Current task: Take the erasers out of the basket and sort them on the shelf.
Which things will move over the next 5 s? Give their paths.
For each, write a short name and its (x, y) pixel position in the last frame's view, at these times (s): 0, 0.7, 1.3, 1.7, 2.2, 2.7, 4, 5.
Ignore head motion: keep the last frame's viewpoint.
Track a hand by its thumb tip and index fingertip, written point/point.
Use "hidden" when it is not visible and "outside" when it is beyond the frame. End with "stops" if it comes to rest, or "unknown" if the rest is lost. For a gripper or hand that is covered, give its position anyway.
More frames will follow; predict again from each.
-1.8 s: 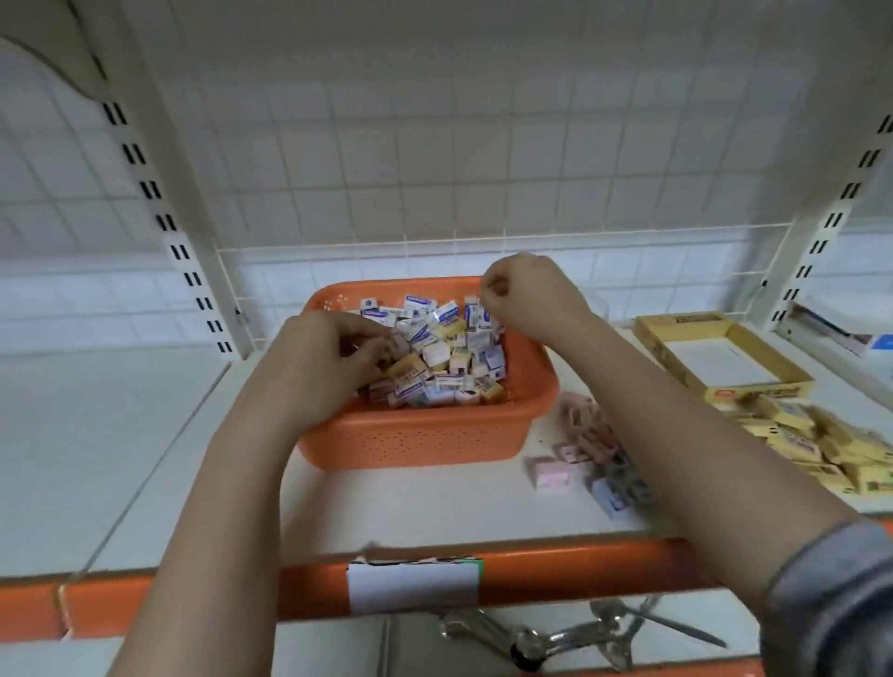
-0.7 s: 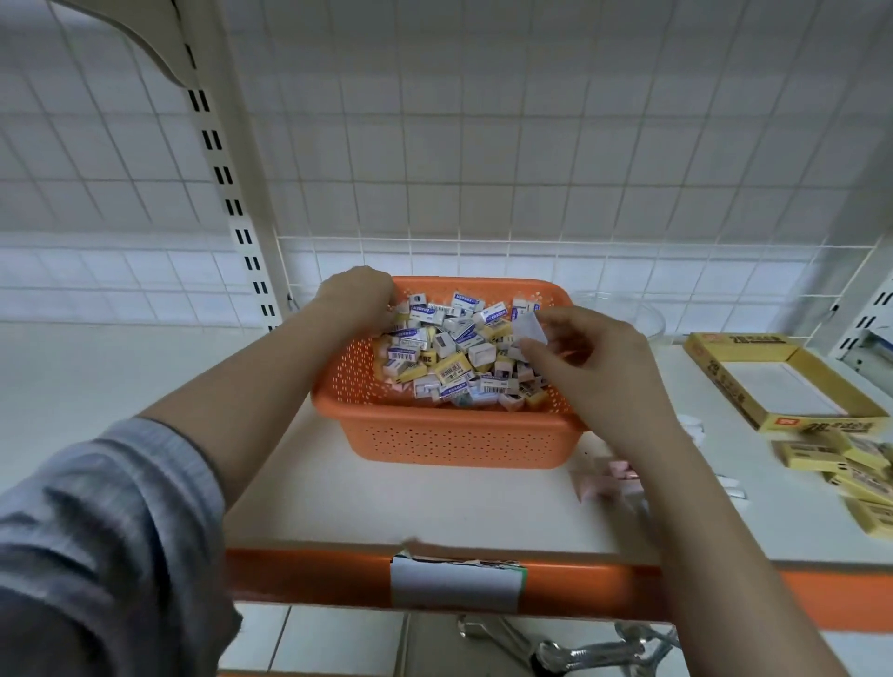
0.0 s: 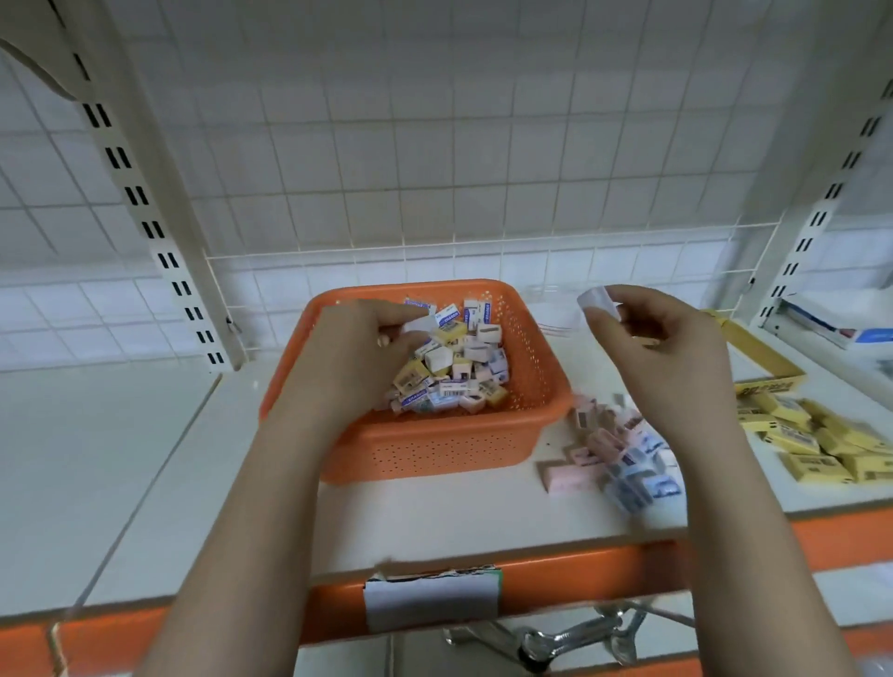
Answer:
white eraser: (597, 302) (650, 405) (650, 405) hidden hidden hidden hidden hidden
pale pastel eraser: (419, 325) (614, 427) (602, 410) hidden hidden hidden hidden hidden
small whitish eraser: hidden hidden hidden hidden hidden (473, 312) (663, 371) (638, 415)
white eraser with blue stripe: hidden hidden hidden hidden hidden hidden (583, 365) outside
left hand: (425, 329)/(429, 301) (619, 435)/(615, 391) (593, 410)/(592, 392) (494, 340)/(504, 314) (343, 356)/(364, 343) (346, 329)/(365, 324) (604, 373)/(594, 329) outside
right hand: (589, 299)/(589, 294) (661, 418)/(659, 409) (736, 419)/(718, 413) (589, 302)/(572, 304) (482, 338)/(472, 325) (480, 307)/(475, 294) (647, 380)/(650, 354) outside

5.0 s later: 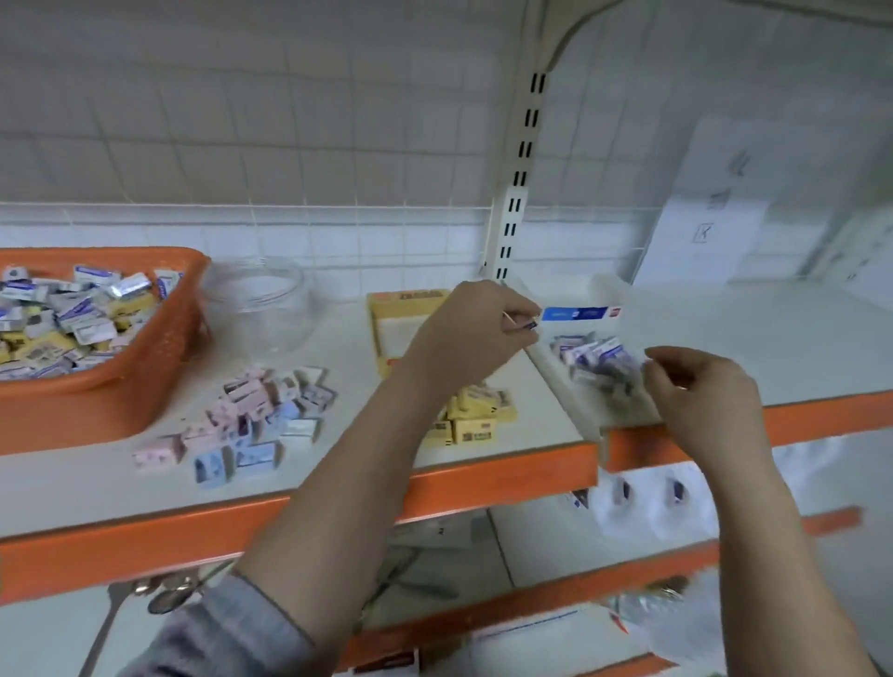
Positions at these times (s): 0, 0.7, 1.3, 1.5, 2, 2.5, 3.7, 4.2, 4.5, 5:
white eraser with blue stripe: (522, 324) (632, 351) hidden hidden hidden hidden hidden hidden hidden hidden
small pale eraser: hidden hidden hidden hidden hidden (128, 277) (282, 321) (310, 374) hidden hidden
pastel eraser with dark label: hidden hidden hidden hidden hidden hidden (66, 283) (158, 338) (248, 353) hidden
left hand: (533, 326)/(534, 316) (649, 361)/(649, 340) (477, 289)/(489, 289) (278, 283)/(299, 282) outside outside (68, 295)/(85, 271) (179, 339)/(158, 330) (254, 357)/(255, 337) (127, 306)/(141, 296)
right hand: (651, 359)/(642, 348) (720, 415)/(706, 414) (595, 357)/(585, 354) (421, 310)/(410, 307) (112, 282)/(131, 276) (118, 287)/(126, 276) (268, 318)/(284, 307) (313, 364)/(315, 361) (344, 389)/(338, 368) (297, 332)/(287, 316)

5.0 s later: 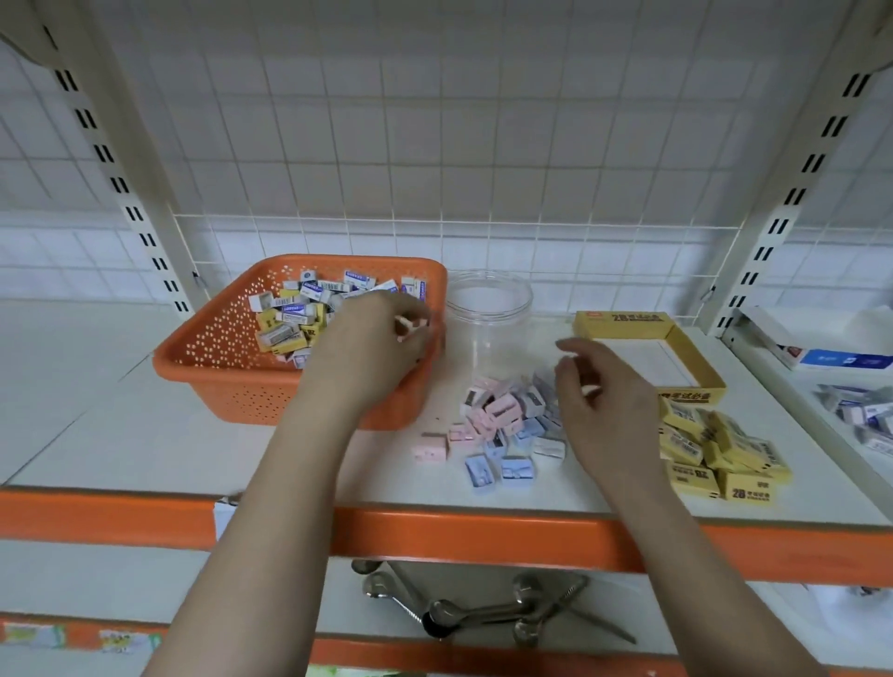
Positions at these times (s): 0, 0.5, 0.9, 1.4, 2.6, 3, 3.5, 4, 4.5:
yellow eraser: hidden hidden (387, 306) (375, 268) (775, 358) (746, 418) (786, 433) hidden hidden
white eraser with blue stripe: hidden hidden hidden hidden (599, 374) (623, 398) (704, 318) outside outside
left hand: (429, 320)/(433, 310) (273, 298)/(287, 295) (274, 301)/(288, 295) (358, 292)/(350, 295) (598, 351)/(599, 359) (626, 371)/(622, 374) (706, 301)/(703, 302) outside outside
right hand: (567, 358)/(555, 340) (386, 288)/(383, 282) (398, 322)/(387, 304) (368, 277)/(386, 278) (764, 359)/(771, 353) (747, 413)/(752, 428) outside/(887, 401) outside outside

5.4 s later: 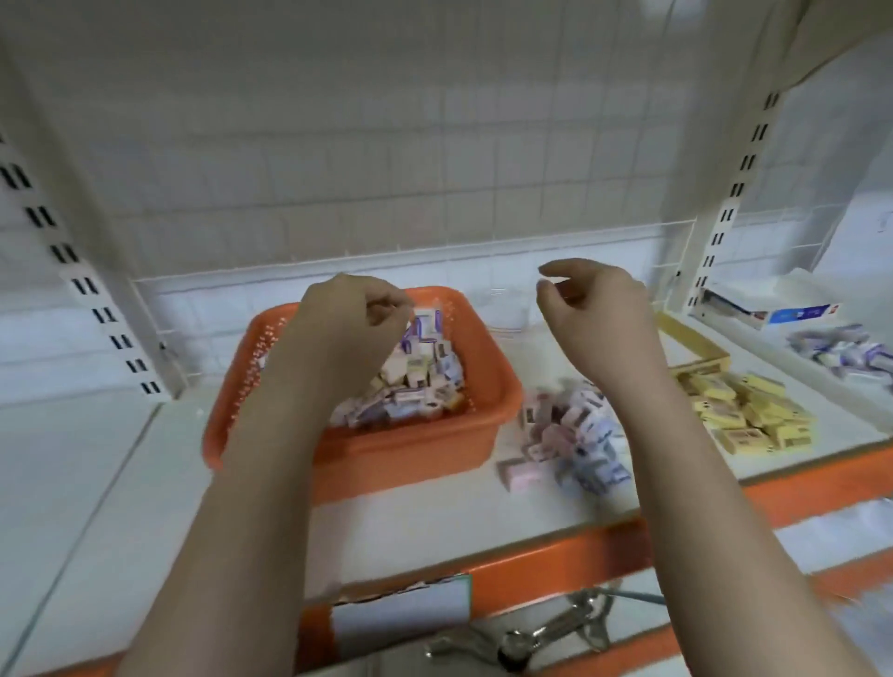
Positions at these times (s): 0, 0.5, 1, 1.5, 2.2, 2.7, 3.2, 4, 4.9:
white eraser with blue stripe: hidden hidden (380, 328) (407, 336) (460, 287) (627, 314) (789, 362) outside hidden
small white eraser: hidden hidden hidden hidden (427, 382) (488, 321) (612, 447) (606, 459) (606, 459)
left hand: (403, 305)/(417, 307) (260, 371)/(280, 367) (270, 355)/(289, 350) (317, 372)/(327, 361) (420, 392)/(431, 368) (501, 333)/(498, 321) (614, 463)/(617, 439) (738, 427)/(733, 421) (665, 388)/(677, 378)
right hand: (544, 278)/(536, 263) (395, 381)/(374, 352) (373, 349)/(390, 333) (393, 354)/(387, 341) (459, 285)/(456, 287) (634, 312)/(623, 311) (778, 372)/(766, 345) outside (735, 283)/(725, 274)

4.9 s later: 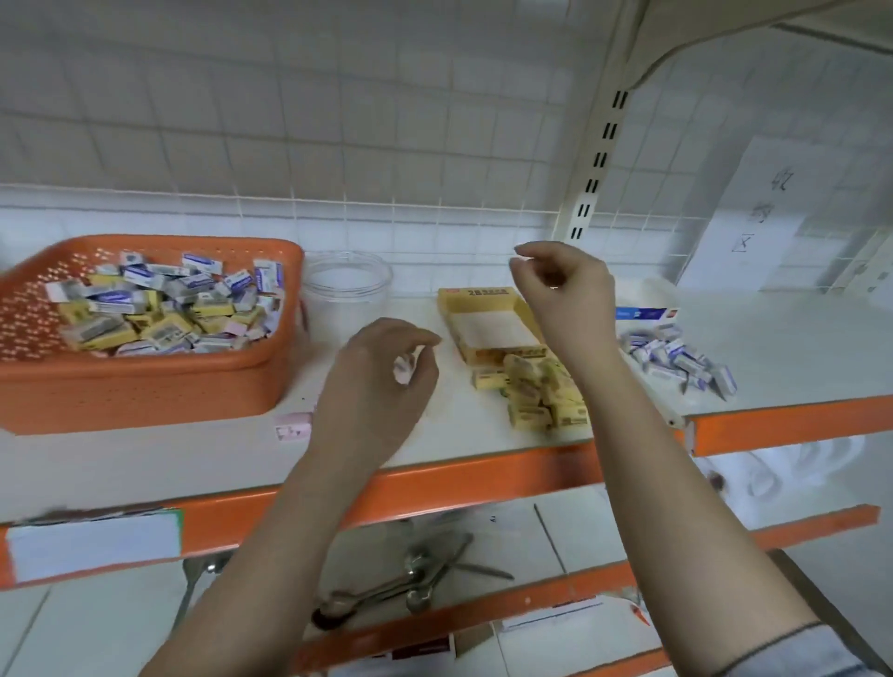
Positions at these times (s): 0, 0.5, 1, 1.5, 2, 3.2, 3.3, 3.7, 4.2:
pink eraser with dark label: hidden hidden (217, 297) (217, 251) (369, 343) (376, 352) (376, 352) (376, 352) hidden
yellow eraser: hidden hidden hidden hidden (172, 260) (545, 326) (551, 339) (545, 365) hidden
left hand: (422, 350)/(438, 343) (68, 265)/(96, 258) (60, 267)/(93, 266) (176, 329)/(175, 313) (174, 261)/(166, 250) (550, 331)/(540, 322) (554, 343)/(545, 332) (527, 351)/(546, 360) (349, 262)/(370, 267)
right hand: (518, 261)/(514, 251) (234, 262)/(237, 257) (217, 297)/(242, 304) (242, 257)/(224, 252) (381, 342)/(379, 348) (637, 410)/(625, 436) (637, 413)/(623, 435) (634, 412)/(622, 434) (491, 287)/(481, 318)

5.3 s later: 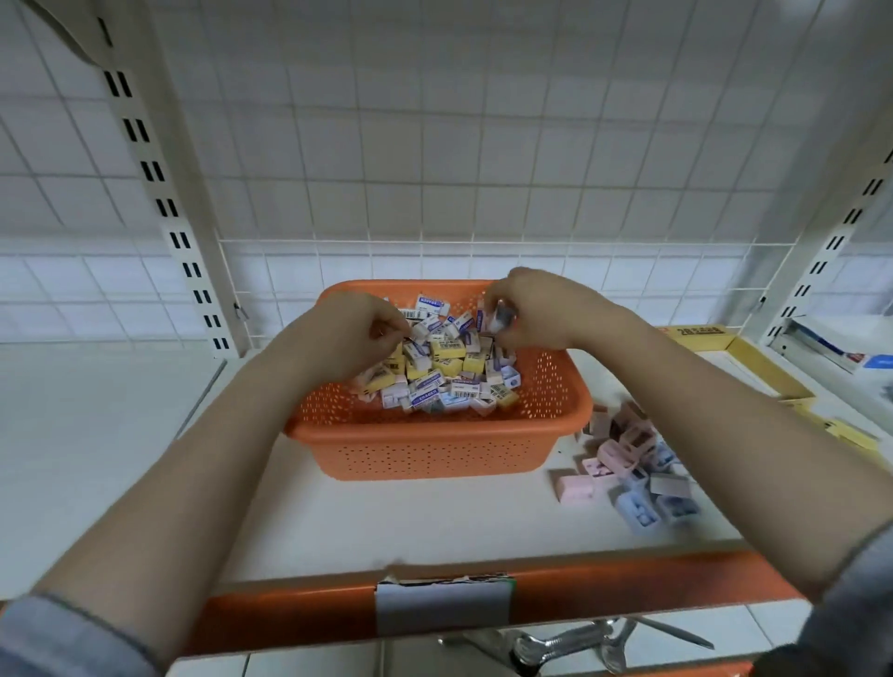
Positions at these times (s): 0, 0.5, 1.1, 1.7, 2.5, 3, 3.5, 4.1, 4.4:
light blue eraser: (502, 315) (550, 335) (633, 355) (717, 453) (686, 459) (686, 459) (686, 459) hidden hidden
white eraser with blue stripe: hidden hidden (472, 274) (693, 413) outside outside hidden hidden hidden
left hand: (399, 329)/(414, 332) (408, 329)/(413, 309) (470, 272)/(480, 275) (725, 417)/(709, 370) outside outside outside (472, 352)/(486, 350) (404, 350)/(417, 343)
right hand: (495, 334)/(487, 309) (534, 339)/(539, 317) (632, 364)/(630, 324) (711, 460)/(713, 444) outside outside outside (554, 289)/(544, 300) (466, 328)/(461, 308)

